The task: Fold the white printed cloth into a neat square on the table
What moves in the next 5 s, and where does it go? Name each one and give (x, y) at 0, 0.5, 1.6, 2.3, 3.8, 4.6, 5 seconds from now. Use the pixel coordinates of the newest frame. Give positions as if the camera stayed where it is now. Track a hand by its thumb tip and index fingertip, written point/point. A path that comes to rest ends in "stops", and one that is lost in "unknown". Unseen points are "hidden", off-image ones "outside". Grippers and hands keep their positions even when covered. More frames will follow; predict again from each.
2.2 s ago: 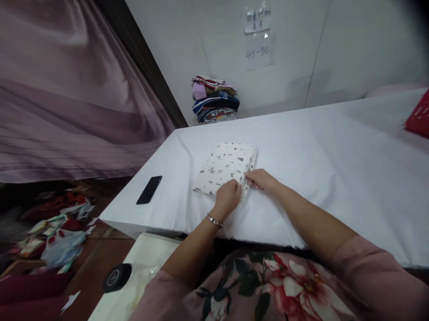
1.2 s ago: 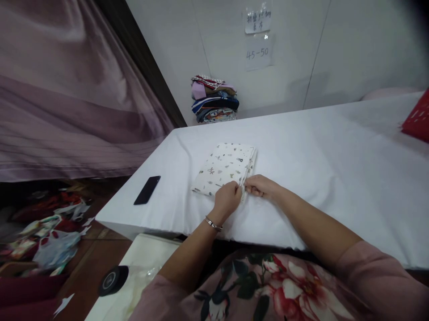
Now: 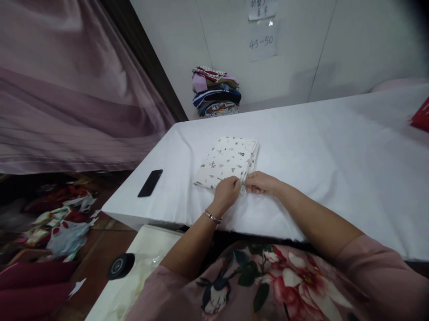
left hand: (238, 182)/(240, 188) (237, 182)/(238, 189) (241, 182)/(245, 176) (240, 185)/(246, 179) (249, 197)/(246, 175) (238, 197)/(241, 178) (221, 192)/(235, 182)
right hand: (243, 184)/(249, 187) (242, 188)/(247, 190) (259, 150)/(259, 149) (256, 141)/(257, 143) (253, 142)/(252, 144) (254, 143)/(250, 144) (259, 147)/(255, 146)

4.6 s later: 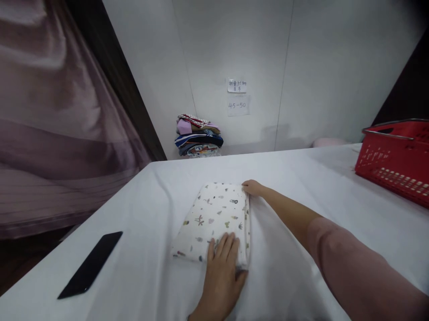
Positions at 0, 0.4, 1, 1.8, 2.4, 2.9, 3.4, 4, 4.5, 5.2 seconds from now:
white printed cloth: (215, 220) (214, 220) (225, 234) (224, 229) (227, 235) (227, 235) (230, 229) (229, 220) (230, 224) (228, 225)
left hand: (239, 270)/(241, 241) (216, 267)/(234, 246) (190, 257)/(197, 246) unknown
right hand: (245, 189)/(241, 190) (251, 194)/(247, 192) (273, 227)/(265, 208) (238, 221)/(238, 204) (234, 206)/(238, 192) (237, 206)/(239, 192) (255, 205)/(258, 194) (258, 211)/(261, 198) (280, 228)/(284, 234) (280, 231)/(282, 235)

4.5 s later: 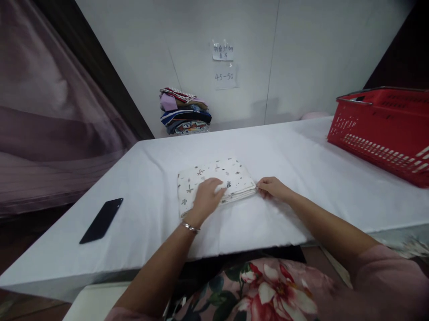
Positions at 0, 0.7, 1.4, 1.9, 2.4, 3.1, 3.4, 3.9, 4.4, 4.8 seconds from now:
left hand: (224, 188)/(223, 183) (248, 186)/(248, 187) (249, 186)/(250, 188) (250, 187)/(250, 187) (251, 186)/(252, 187) (250, 186)/(252, 185) (251, 187)/(254, 185) (247, 178)/(248, 177) (251, 183)/(252, 180) (250, 188)/(253, 180)

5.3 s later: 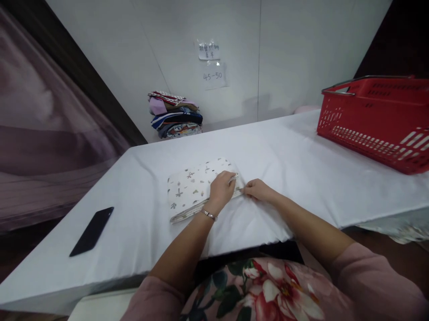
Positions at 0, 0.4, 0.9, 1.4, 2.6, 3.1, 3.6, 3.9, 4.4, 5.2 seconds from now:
left hand: (233, 180)/(236, 176) (235, 185)/(240, 181) (238, 191)/(240, 179) (234, 184)/(238, 174) (243, 192)/(244, 185) (232, 199)/(232, 193) (171, 216)/(172, 218) (177, 210)/(173, 224) (178, 212)/(173, 223) (190, 209)/(195, 203)
right hand: (240, 191)/(248, 196) (241, 186)/(247, 188) (240, 184)/(246, 187) (238, 189)/(247, 193) (243, 177)/(241, 179) (241, 183)/(242, 178) (241, 184)/(241, 180) (241, 186)/(241, 180) stops

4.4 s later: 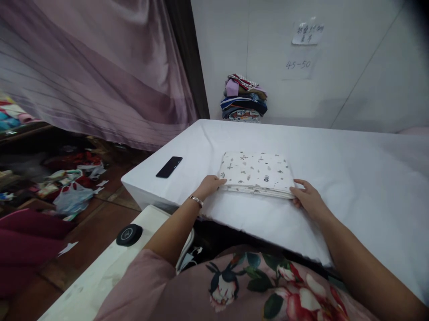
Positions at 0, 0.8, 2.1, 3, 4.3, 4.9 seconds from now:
left hand: (226, 180)/(219, 187) (236, 183)/(242, 181) (240, 184)/(243, 182) (233, 188)/(233, 188) (249, 173)/(247, 164) (229, 163)/(221, 158)
right hand: (290, 188)/(292, 181) (292, 189)/(295, 180) (274, 188)/(264, 183) (276, 199)/(266, 190) (266, 172)/(269, 163) (280, 169)/(284, 162)

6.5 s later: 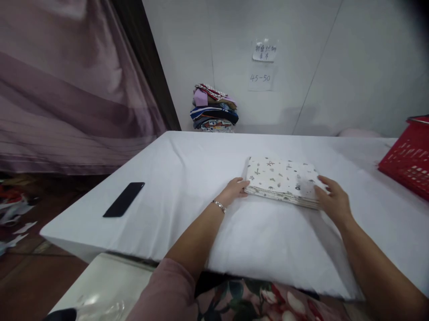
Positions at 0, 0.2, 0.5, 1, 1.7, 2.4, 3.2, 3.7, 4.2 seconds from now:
left hand: (249, 181)/(244, 179) (248, 184)/(244, 180) (248, 191)/(248, 180) (247, 188)/(246, 185) (246, 188)/(246, 185) (246, 187)/(247, 187) (246, 188)/(247, 186) (246, 187)/(247, 181) (248, 184)/(246, 181)
right hand: (315, 187)/(317, 177) (275, 190)/(270, 183) (258, 190)/(254, 185) (255, 188)/(251, 185) (253, 187)/(249, 183) (256, 190)/(252, 191) (246, 189)/(246, 186) (243, 195)/(245, 185) (240, 199)/(244, 182)

